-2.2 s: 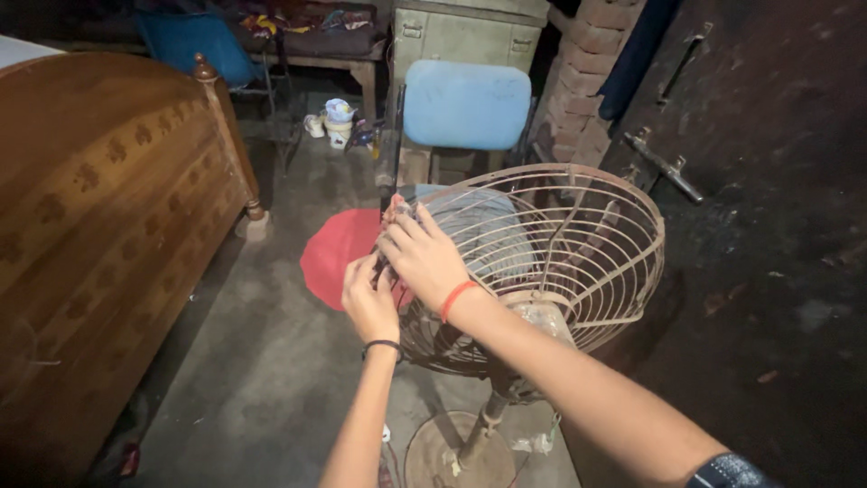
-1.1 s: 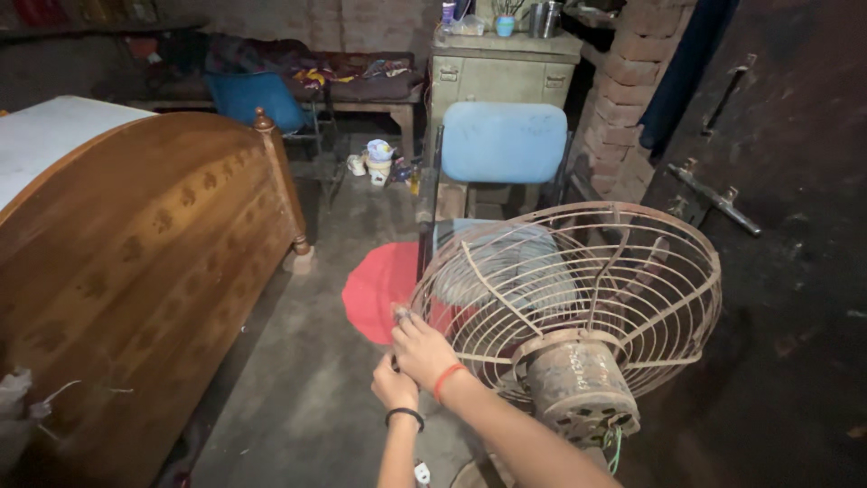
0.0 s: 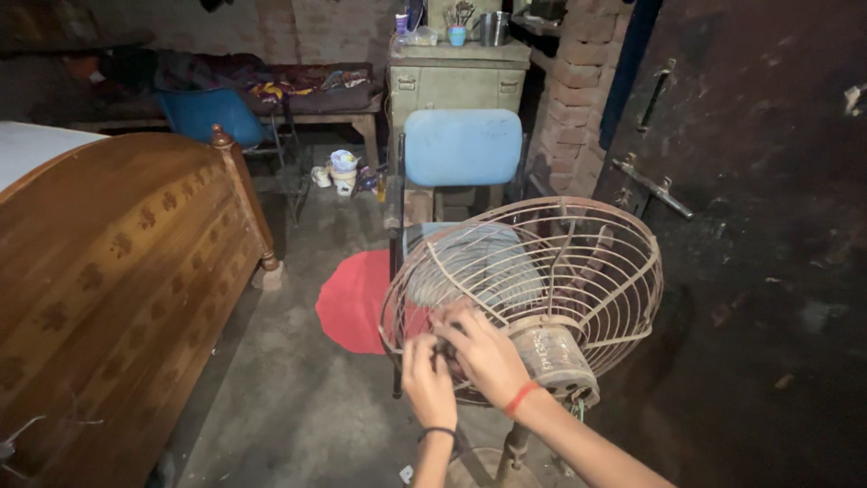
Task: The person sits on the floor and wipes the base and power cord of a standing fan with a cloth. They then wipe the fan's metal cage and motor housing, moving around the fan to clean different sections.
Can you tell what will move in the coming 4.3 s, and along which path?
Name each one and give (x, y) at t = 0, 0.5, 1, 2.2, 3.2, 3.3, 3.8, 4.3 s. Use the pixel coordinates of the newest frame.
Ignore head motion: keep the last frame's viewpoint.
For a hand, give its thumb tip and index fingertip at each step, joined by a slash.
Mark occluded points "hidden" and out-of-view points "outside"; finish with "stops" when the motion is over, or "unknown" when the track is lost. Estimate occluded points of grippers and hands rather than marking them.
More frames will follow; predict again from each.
pink patterned cloth: (446, 342) (442, 326) (483, 342) (443, 306) (433, 314) (429, 314) (462, 337) (559, 342)
left hand: (439, 355)/(434, 337) (437, 334)/(430, 321) (471, 345)/(466, 331) (442, 325)/(437, 290) (429, 329)/(428, 301) (424, 331)/(424, 305) (448, 353)/(439, 329) (550, 338)/(547, 325)
right hand: (456, 355)/(436, 322) (453, 338)/(437, 313) (492, 344)/(473, 320) (462, 331)/(446, 305) (444, 342)/(440, 325) (440, 346)/(436, 330) (479, 365)/(463, 349) (580, 346)/(567, 318)

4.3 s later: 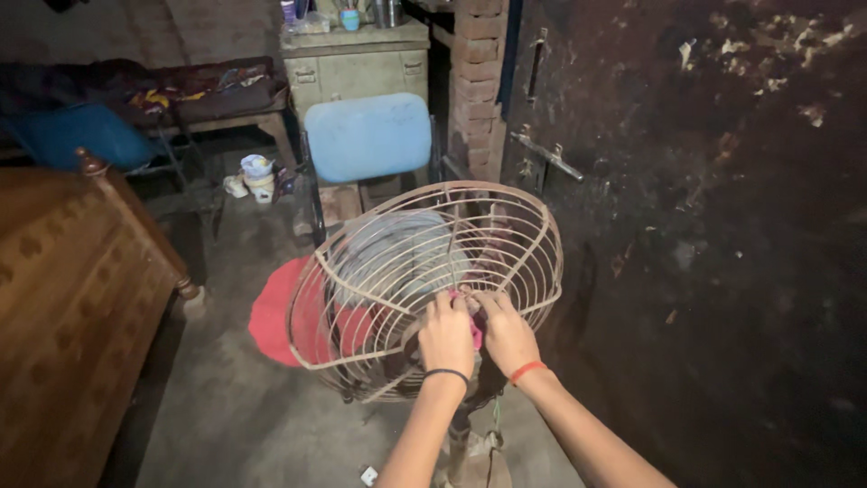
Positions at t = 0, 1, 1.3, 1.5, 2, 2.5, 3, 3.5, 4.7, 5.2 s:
pink patterned cloth: (469, 319) (480, 325) (519, 295) (526, 300) (519, 302) (530, 291) (526, 285) (521, 284) (556, 256) (551, 243)
standing fan with metal cage: (436, 309) (445, 305) (453, 312) (452, 321) (445, 330) (441, 323) (440, 319) (438, 323) (452, 331) (450, 332)
left hand: (460, 316)/(457, 304) (466, 331)/(469, 301) (508, 314)/(504, 290) (510, 310)/(506, 291) (516, 314)/(512, 295) (519, 296)/(514, 275) (528, 291)/(522, 271) (524, 292)/(522, 277) (551, 254)/(547, 242) (554, 252)/(551, 231)
right hand: (487, 319)/(472, 295) (497, 324)/(488, 304) (540, 305)/(537, 286) (543, 304)/(543, 290) (525, 308)/(527, 293) (543, 298)/(548, 288) (531, 300)/(526, 285) (528, 304)/(518, 277) (564, 257)/(550, 248) (560, 244)/(550, 243)

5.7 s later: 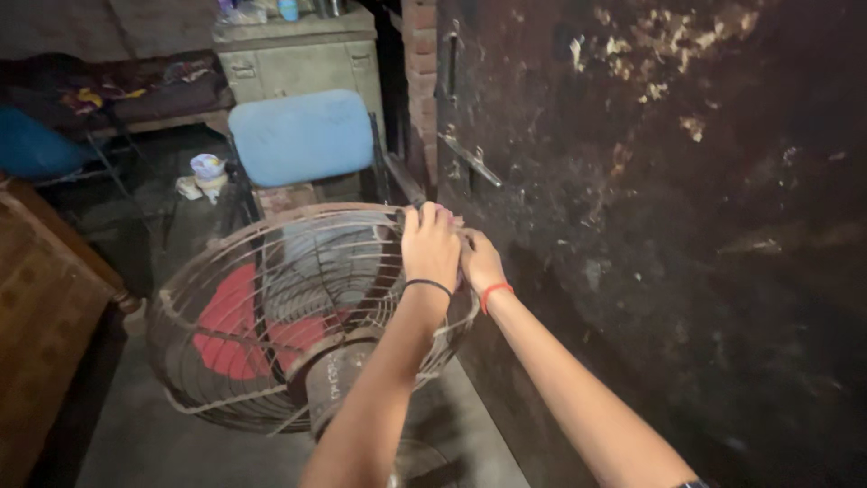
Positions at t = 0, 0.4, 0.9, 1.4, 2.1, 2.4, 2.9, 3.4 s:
pink patterned cloth: (457, 237) (451, 239) (479, 307) (439, 354) (418, 334) (414, 335) (379, 349) (373, 344)
standing fan with metal cage: (331, 339) (333, 341) (342, 345) (337, 335) (342, 329) (338, 325) (344, 331) (342, 324)
left hand: (448, 247)/(443, 225) (445, 247)/(439, 228) (476, 328)/(476, 300) (439, 370)/(423, 356) (433, 339)/(409, 324) (439, 350)/(411, 334) (400, 375)/(378, 342) (355, 374)/(341, 340)
right hand: (463, 237)/(458, 230) (459, 238)/(446, 231) (498, 314)/(484, 303) (456, 351)/(449, 334) (427, 341)/(418, 321) (425, 350)/(414, 325) (397, 364)/(396, 341) (394, 355)/(410, 329)

